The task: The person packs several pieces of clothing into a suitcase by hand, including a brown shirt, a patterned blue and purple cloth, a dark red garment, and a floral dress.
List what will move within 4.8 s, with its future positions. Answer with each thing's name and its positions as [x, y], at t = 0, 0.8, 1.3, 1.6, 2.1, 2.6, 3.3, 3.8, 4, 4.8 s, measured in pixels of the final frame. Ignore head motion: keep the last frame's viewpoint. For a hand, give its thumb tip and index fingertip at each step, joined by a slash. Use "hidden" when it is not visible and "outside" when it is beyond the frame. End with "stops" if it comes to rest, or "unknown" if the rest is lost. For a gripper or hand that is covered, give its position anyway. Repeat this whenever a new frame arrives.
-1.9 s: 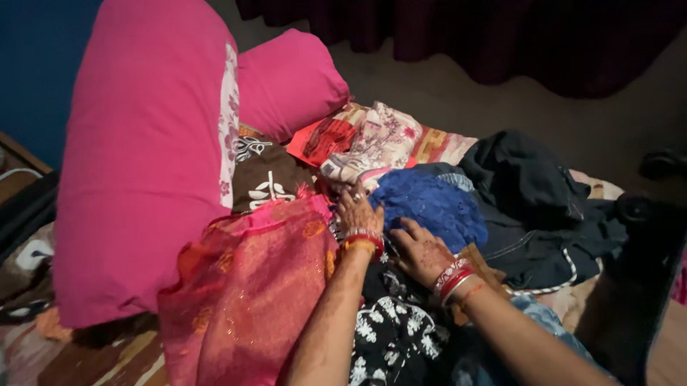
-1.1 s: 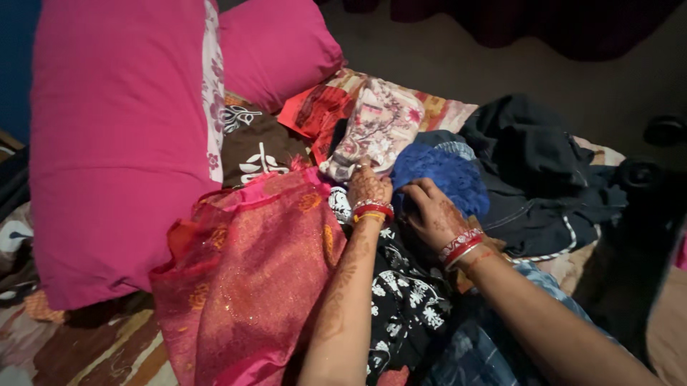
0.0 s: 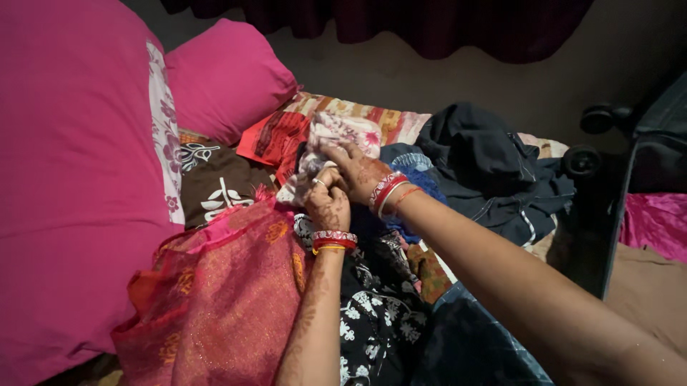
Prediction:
cream and pink floral garment: [335, 145] [416, 116] [654, 149] outside outside outside outside outside outside outside
left hand: [334, 189]/[342, 183] [400, 174]/[396, 162] [563, 176]/[547, 167] [653, 214]/[640, 204] outside outside outside outside outside outside
right hand: [338, 187]/[327, 152] [512, 104]/[509, 112] outside outside outside outside outside outside outside outside

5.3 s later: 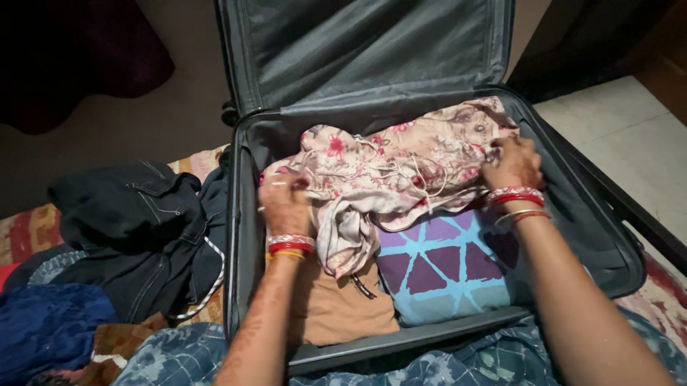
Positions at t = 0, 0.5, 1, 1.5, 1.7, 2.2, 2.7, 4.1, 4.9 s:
cream and pink floral garment: [392, 172] [393, 182] [408, 225] [398, 224] [399, 218] [403, 194] [400, 192] [401, 195] [397, 200]
left hand: [301, 185]/[299, 172] [300, 190]/[297, 176] [304, 196]/[298, 170] [350, 226]/[340, 188] [345, 218]/[344, 186] [386, 282]/[389, 225] [382, 240]/[379, 222] [381, 196]/[383, 186] [387, 175]/[373, 169]
right hand: [487, 169]/[497, 149] [461, 171]/[449, 161] [490, 178]/[482, 167] [413, 210]/[411, 189] [416, 176]/[416, 167] [419, 252]/[407, 203] [411, 241]/[405, 226] [410, 209]/[400, 193] [397, 210]/[400, 173]

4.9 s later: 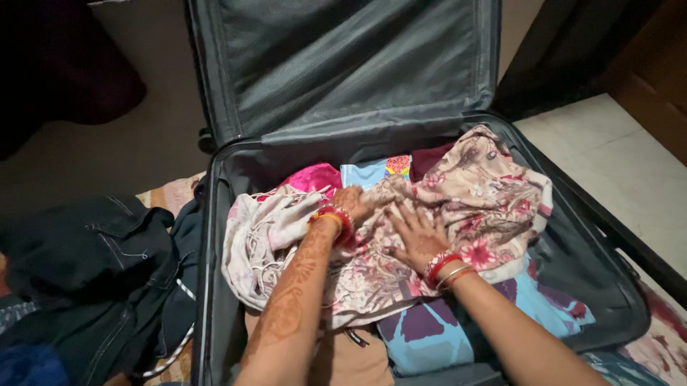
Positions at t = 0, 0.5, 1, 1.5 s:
cream and pink floral garment: [386, 231] [384, 232] [392, 234] [385, 197]
left hand: [376, 203]/[360, 194] [375, 214]/[369, 214] [376, 183]/[385, 186] [343, 124]/[359, 120]
right hand: [387, 243]/[389, 202] [395, 259]/[390, 218] [432, 203]/[424, 199] [408, 220]/[410, 242]

